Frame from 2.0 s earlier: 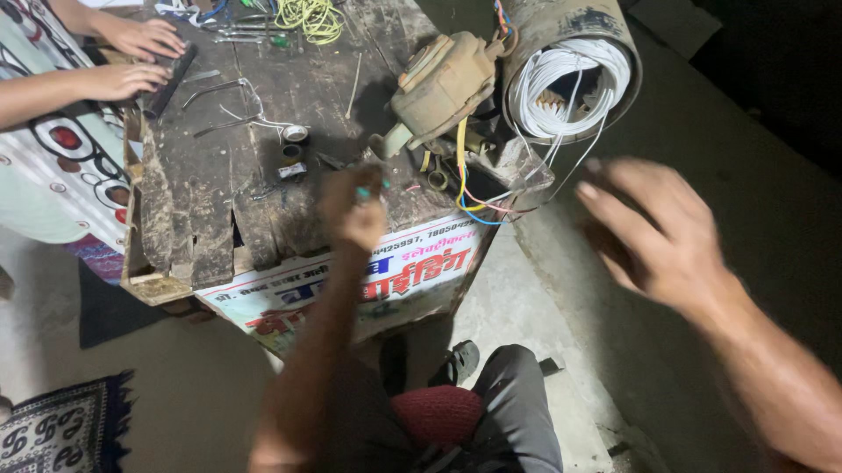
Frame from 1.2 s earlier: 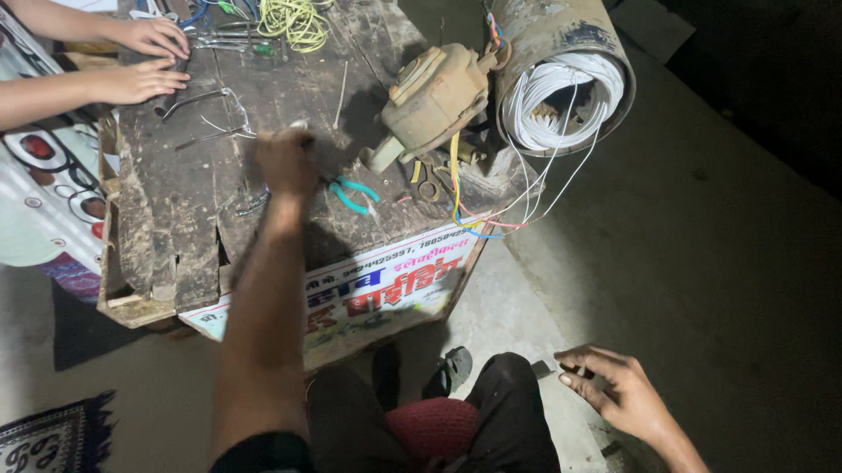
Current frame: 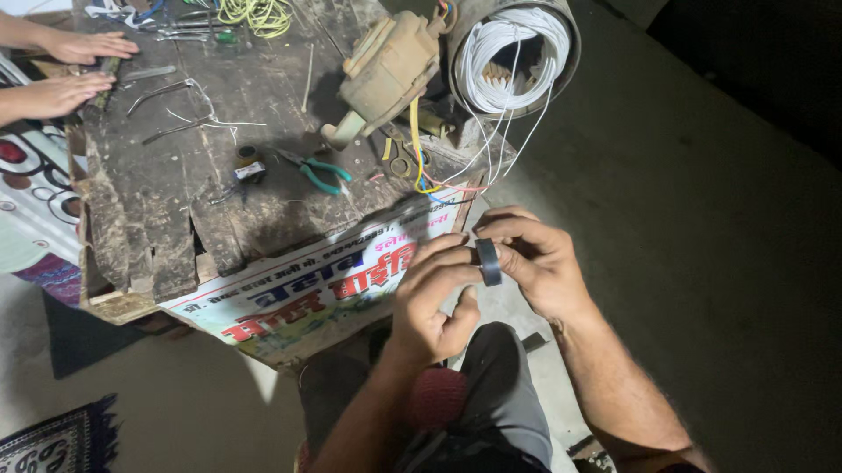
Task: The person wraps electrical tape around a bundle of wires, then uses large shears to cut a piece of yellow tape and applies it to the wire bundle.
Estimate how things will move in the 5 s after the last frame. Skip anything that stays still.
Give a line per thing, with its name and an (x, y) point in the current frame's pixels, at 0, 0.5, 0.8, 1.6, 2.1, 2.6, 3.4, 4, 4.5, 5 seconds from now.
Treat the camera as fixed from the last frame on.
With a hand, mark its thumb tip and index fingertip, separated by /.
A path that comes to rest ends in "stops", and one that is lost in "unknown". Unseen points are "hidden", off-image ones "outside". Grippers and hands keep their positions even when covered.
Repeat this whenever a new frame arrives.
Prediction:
black electrical tape roll: (488, 261) (490, 262) (488, 264) (489, 257) (491, 254) (485, 254) (479, 255) (482, 250) stops
left hand: (471, 287)/(475, 272) (490, 295)/(482, 277) (495, 294)/(486, 272) (485, 289)/(480, 280) (467, 277)/(468, 254) (464, 267)/(462, 249) (460, 265)/(455, 255) (460, 268)/(459, 256) (468, 260)/(467, 250) (465, 266)/(462, 259)
right hand: (488, 253)/(481, 238) (489, 250)/(483, 236) (488, 253)/(483, 240) (490, 253)/(487, 233) (501, 274)/(500, 252) (489, 278)/(499, 260) (488, 276)/(491, 262) (489, 271)/(493, 259) (497, 266)/(503, 250) (495, 269)/(500, 258)

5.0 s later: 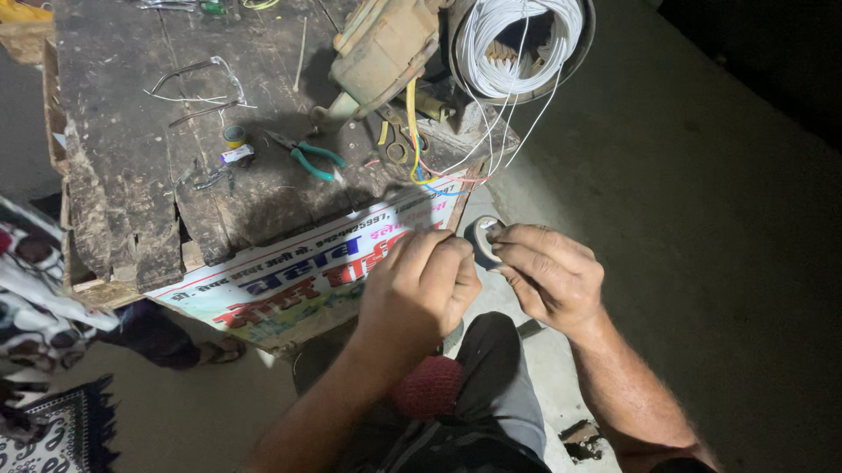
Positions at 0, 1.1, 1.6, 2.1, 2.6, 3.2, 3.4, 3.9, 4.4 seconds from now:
black electrical tape roll: (485, 242) (485, 239) (515, 220) (462, 184) (443, 177) (440, 178) (443, 183) (449, 189) (447, 209)
left hand: (463, 257)/(461, 250) (465, 250)/(462, 236) (430, 209)/(442, 209) (421, 180)/(414, 162) (419, 174)/(416, 148) (415, 166)/(413, 160) (414, 168)/(412, 165) (422, 194)/(421, 178) (413, 197)/(419, 181)
right hand: (494, 260)/(500, 249) (493, 257)/(498, 243) (508, 244)/(520, 226) (461, 210)/(473, 192) (444, 200)/(452, 180) (444, 198)/(450, 177) (449, 199)/(452, 180) (452, 213)/(460, 194) (456, 239)/(452, 211)

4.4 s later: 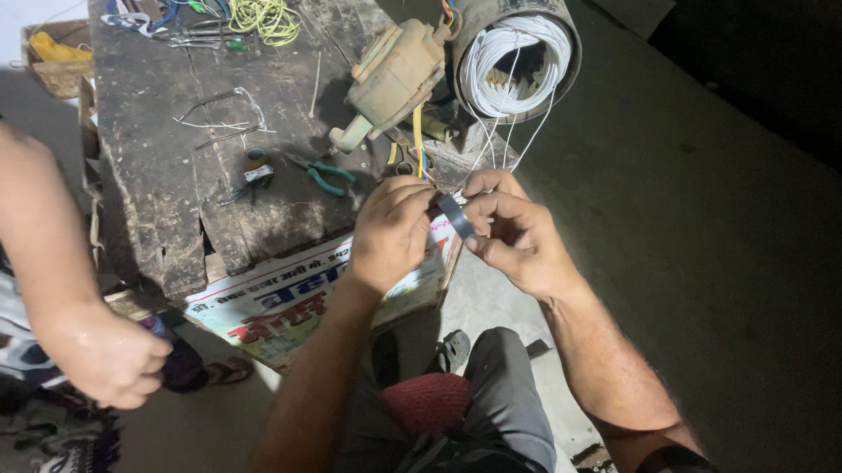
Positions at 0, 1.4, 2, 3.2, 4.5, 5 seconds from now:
black electrical tape roll: (457, 218) (444, 169) (462, 213) (485, 216) (475, 185) (448, 167)
bundle of colored and white wires: (432, 188) (445, 193) (436, 184) (459, 187) (451, 184) (450, 184)
left hand: (425, 209)/(431, 193) (439, 197)/(436, 204) (434, 198)/(435, 189) (456, 206)/(461, 191) (449, 194)/(448, 186) (451, 197)/(449, 193)
right hand: (465, 245)/(461, 220) (448, 206)/(457, 181) (481, 233)/(479, 216) (491, 202)/(480, 199) (478, 178)/(465, 166) (451, 195)/(465, 144)

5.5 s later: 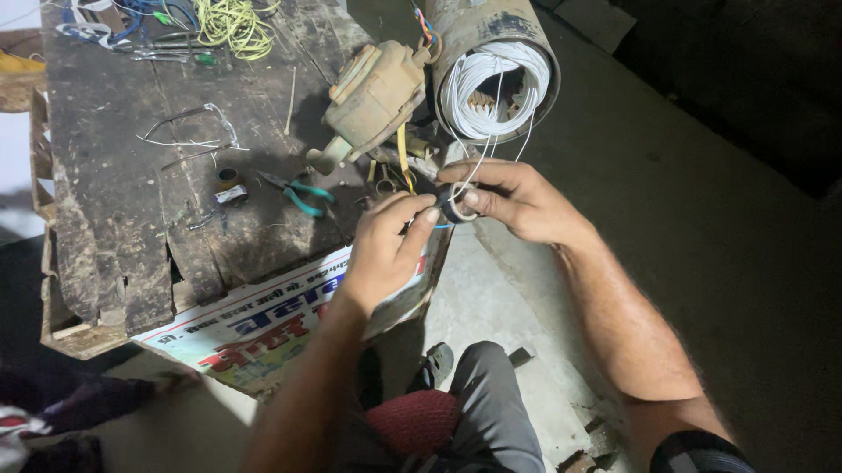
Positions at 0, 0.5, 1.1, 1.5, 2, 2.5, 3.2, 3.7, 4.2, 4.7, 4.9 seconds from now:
black electrical tape roll: (457, 202) (453, 218) (465, 210) (438, 215) (456, 216) (431, 177) (444, 186) (436, 178) (446, 194) (470, 209) (445, 184)
left hand: (431, 212)/(431, 198) (427, 216)/(426, 207) (432, 212)/(433, 198) (430, 220)/(428, 219) (425, 213)/(426, 199) (428, 218)/(423, 218) (446, 228)/(442, 205) (440, 203)/(432, 205) (439, 203)/(438, 203) stops
right hand: (463, 200)/(442, 180) (457, 210)/(448, 211) (455, 189)/(446, 189) (460, 223)/(449, 207) (459, 196)/(448, 210) (426, 202)/(474, 213) (444, 180)/(484, 186) (476, 173)/(492, 163) (460, 205)/(434, 175) (468, 186)/(457, 194) (465, 192)/(455, 171)

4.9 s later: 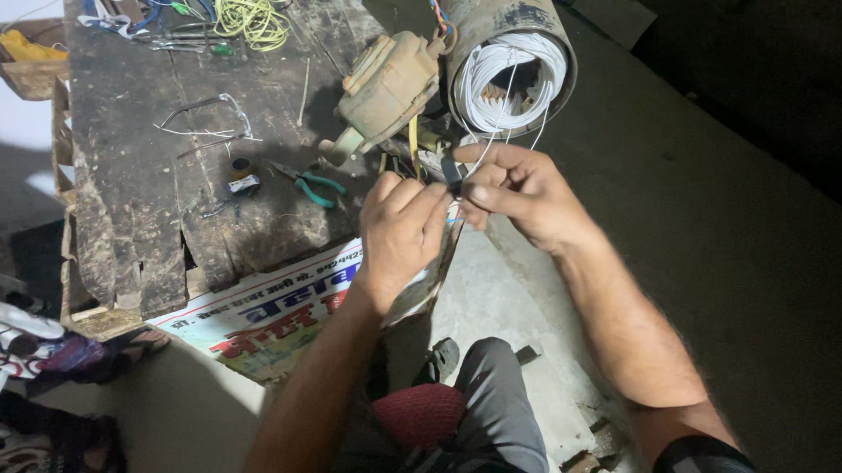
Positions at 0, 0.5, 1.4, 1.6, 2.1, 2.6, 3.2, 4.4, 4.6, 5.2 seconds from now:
black electrical tape roll: (453, 175) (472, 202) (514, 265) (514, 262) (491, 258) (485, 274) (543, 234) (492, 213) (473, 210) (450, 195)
bundle of colored and white wires: (450, 192) (451, 189) (441, 183) (421, 183) (425, 198) (425, 198) (440, 190) (465, 180) (462, 180) (446, 186)
left hand: (449, 198)/(446, 189) (448, 193)/(449, 188) (428, 178)/(427, 178) (406, 153)/(406, 160) (473, 265)/(475, 232) (466, 261)/(463, 259) (484, 233)/(485, 214) (467, 179)/(459, 193) (463, 178)/(453, 187) (434, 181)/(435, 171)
right hand: (473, 183)/(463, 163) (473, 192)/(454, 176) (508, 254)/(492, 251) (514, 251)/(500, 239) (493, 246)/(487, 230) (485, 260)/(477, 248) (548, 228)/(536, 208) (488, 207)/(483, 196) (470, 203)/(463, 195) (452, 184)/(442, 177)

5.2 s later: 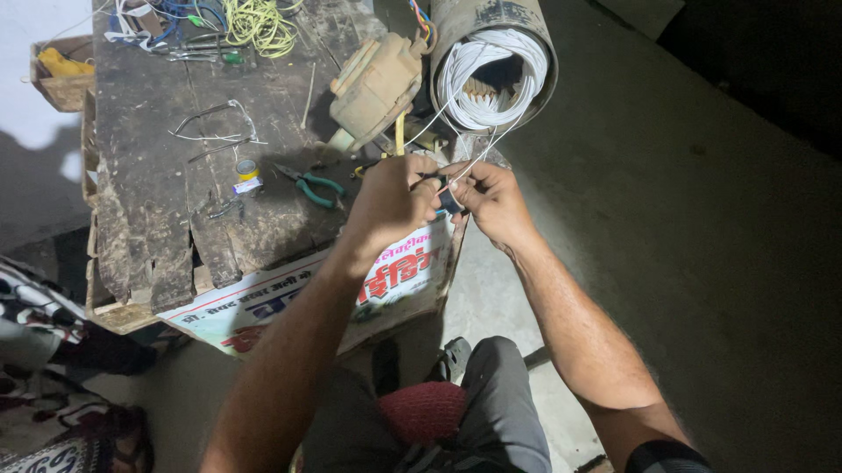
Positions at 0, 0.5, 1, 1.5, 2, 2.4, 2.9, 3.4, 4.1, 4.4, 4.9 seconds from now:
black electrical tape roll: (450, 196) (456, 211) (452, 212) (452, 209) (454, 213) (463, 217) (445, 166) (462, 200) (466, 203) (449, 157) (468, 199)
left hand: (431, 182)/(433, 172) (438, 187)/(436, 186) (437, 196)/(436, 193) (432, 182)/(434, 190) (445, 194)/(432, 202) (441, 202)/(435, 204) (442, 203)/(435, 204) (437, 194)/(437, 193) (436, 202)/(440, 193) (446, 194)/(439, 196) (445, 192)/(445, 187)
right hand: (451, 185)/(442, 178) (455, 199)/(448, 193) (451, 201)/(443, 194) (453, 198)/(445, 187) (453, 199)/(445, 192) (460, 205)/(450, 196) (452, 186)/(466, 142) (463, 193)/(452, 175) (487, 213)/(458, 204) (456, 178)/(457, 180) (466, 191)/(452, 176)

